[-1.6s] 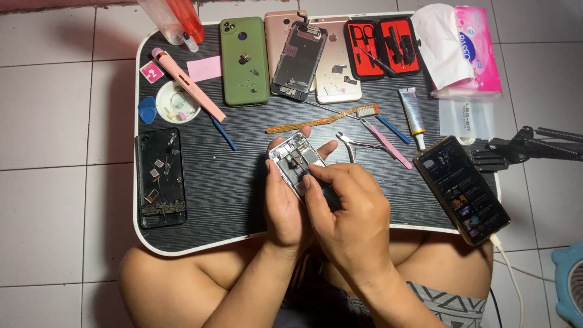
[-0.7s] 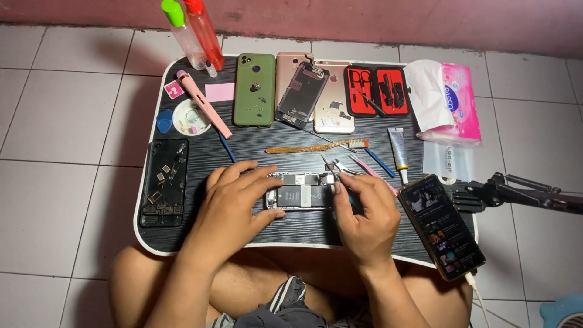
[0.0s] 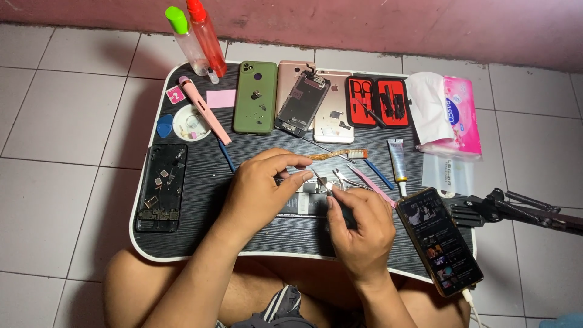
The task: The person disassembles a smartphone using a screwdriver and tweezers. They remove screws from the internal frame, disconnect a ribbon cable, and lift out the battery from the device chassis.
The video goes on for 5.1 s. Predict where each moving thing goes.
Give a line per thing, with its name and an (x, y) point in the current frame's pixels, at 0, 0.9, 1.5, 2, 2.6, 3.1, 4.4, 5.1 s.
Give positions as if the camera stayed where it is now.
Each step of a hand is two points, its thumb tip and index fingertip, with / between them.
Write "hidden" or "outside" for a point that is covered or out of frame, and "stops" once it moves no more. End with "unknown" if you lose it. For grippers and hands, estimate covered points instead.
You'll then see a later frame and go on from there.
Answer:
teal and black screwdriver: (342, 206) (338, 206) (349, 203) (351, 202) (354, 204) (348, 199) (341, 205) (315, 193)
left hand: (309, 174)/(310, 164) (301, 171)/(304, 172) (273, 136)/(276, 136) (295, 109)/(299, 108) (283, 111)/(291, 100) (279, 216)/(272, 176) (281, 188)/(275, 150) (297, 193)/(306, 166)
right hand: (332, 200)/(335, 189) (331, 202)/(333, 191) (341, 197)/(344, 187) (344, 194)/(346, 185) (348, 195)/(350, 187) (349, 196)/(343, 188) (340, 202)/(334, 194) (309, 196)/(312, 182)

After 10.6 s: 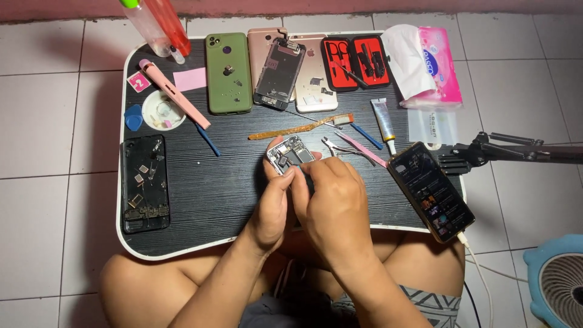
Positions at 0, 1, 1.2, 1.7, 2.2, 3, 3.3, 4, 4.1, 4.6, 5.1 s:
opened smartphone chassis with battery: (297, 168) (300, 168) (298, 169) (299, 170) (303, 183) (312, 211) (310, 211) (299, 179) stops
teal and black screwdriver: (308, 182) (313, 183) (311, 183) (312, 185) (347, 181) (349, 173) (366, 175) (310, 177) stops
left hand: (288, 173)/(279, 141) (294, 175)/(279, 140) (291, 175)/(281, 143) (292, 176)/(280, 142) (275, 171)/(274, 141) (265, 178)/(308, 152) (263, 182)/(300, 150) (275, 170)/(283, 139) stops
right hand: (296, 172)/(304, 172) (299, 174)/(305, 173) (299, 174)/(305, 173) (299, 174)/(306, 172) (333, 163)/(332, 161) (347, 170)/(349, 162) (363, 168)/(363, 164) (306, 180)/(311, 171) stops

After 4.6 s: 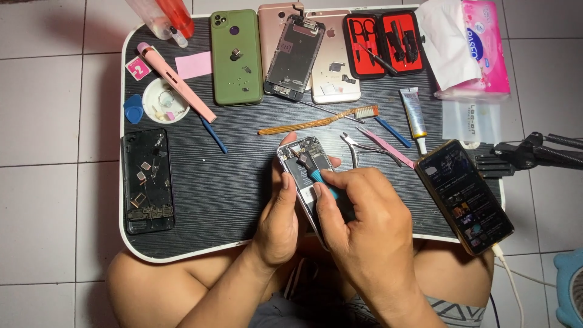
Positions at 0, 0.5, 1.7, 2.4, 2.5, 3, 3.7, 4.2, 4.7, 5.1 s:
opened smartphone chassis with battery: (315, 187) (315, 187) (318, 172) stops
teal and black screwdriver: (325, 186) (325, 186) (344, 197) stops
left hand: (285, 177)/(296, 137) (285, 177)/(295, 138) (314, 188)/(300, 140) (309, 188)/(295, 140) (304, 184)/(290, 140) (314, 193)/(299, 145) stops
right hand: (321, 189)/(325, 179) (320, 189)/(325, 179) (326, 187)/(330, 181) (318, 184)/(329, 172) (327, 173)/(326, 186) (329, 181)/(333, 191) (321, 191)/(336, 179) (329, 183)/(335, 190) (321, 190)/(337, 189) (324, 186)/(336, 180)

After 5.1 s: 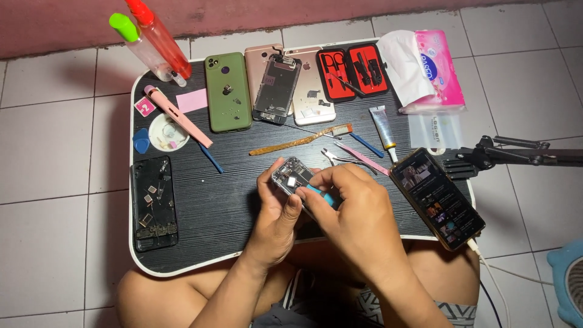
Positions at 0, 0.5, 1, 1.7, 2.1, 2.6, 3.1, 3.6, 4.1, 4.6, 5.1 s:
opened smartphone chassis with battery: (299, 185) (299, 182) (300, 192) (266, 196) (259, 198) (263, 200) (266, 203) (265, 207) (267, 210) (256, 200) (253, 195)
teal and black screwdriver: (322, 197) (322, 194) (373, 187) (379, 183) (388, 186) (360, 201) (339, 201) (336, 200) (336, 199) (332, 198) (307, 210)
left hand: (295, 198)/(282, 161) (294, 195)/(281, 159) (279, 185)/(270, 156) (239, 177)/(253, 151) (231, 177)/(246, 150) (235, 179)/(252, 152) (237, 184)/(256, 155) (238, 189)/(275, 174) (245, 198)/(257, 157) (252, 189)/(259, 172) (256, 186)/(238, 158)
right hand: (305, 193)/(314, 187) (302, 189)/(309, 181) (355, 171)/(358, 171) (364, 172)/(363, 172) (374, 173)/(370, 176) (346, 189)/(350, 184) (327, 194)/(331, 188) (338, 184)/(332, 182) (340, 183)/(332, 181) (327, 199)/(329, 184) (340, 192)/(345, 184)

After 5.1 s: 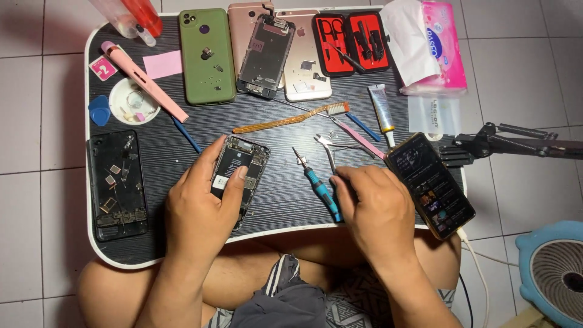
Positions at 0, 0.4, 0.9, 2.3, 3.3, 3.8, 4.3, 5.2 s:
opened smartphone chassis with battery: (237, 180) (242, 175) (243, 171) (237, 173) (224, 175) stops
metal nippers: (331, 149) (331, 149) (322, 162) stops
left hand: (241, 171)/(220, 138) (263, 179)/(231, 141) (260, 174)/(236, 146) (266, 175)/(249, 156) (249, 175)/(233, 153) (249, 175)/(235, 152) (252, 177)/(237, 152) (244, 175)/(232, 150)
right hand: (334, 179)/(340, 171) (364, 134)/(361, 123) (349, 164)/(352, 159) (331, 143)/(335, 141) (282, 62)/(274, 61) outside (314, 17)/(320, 17) (274, 53)/(270, 53)

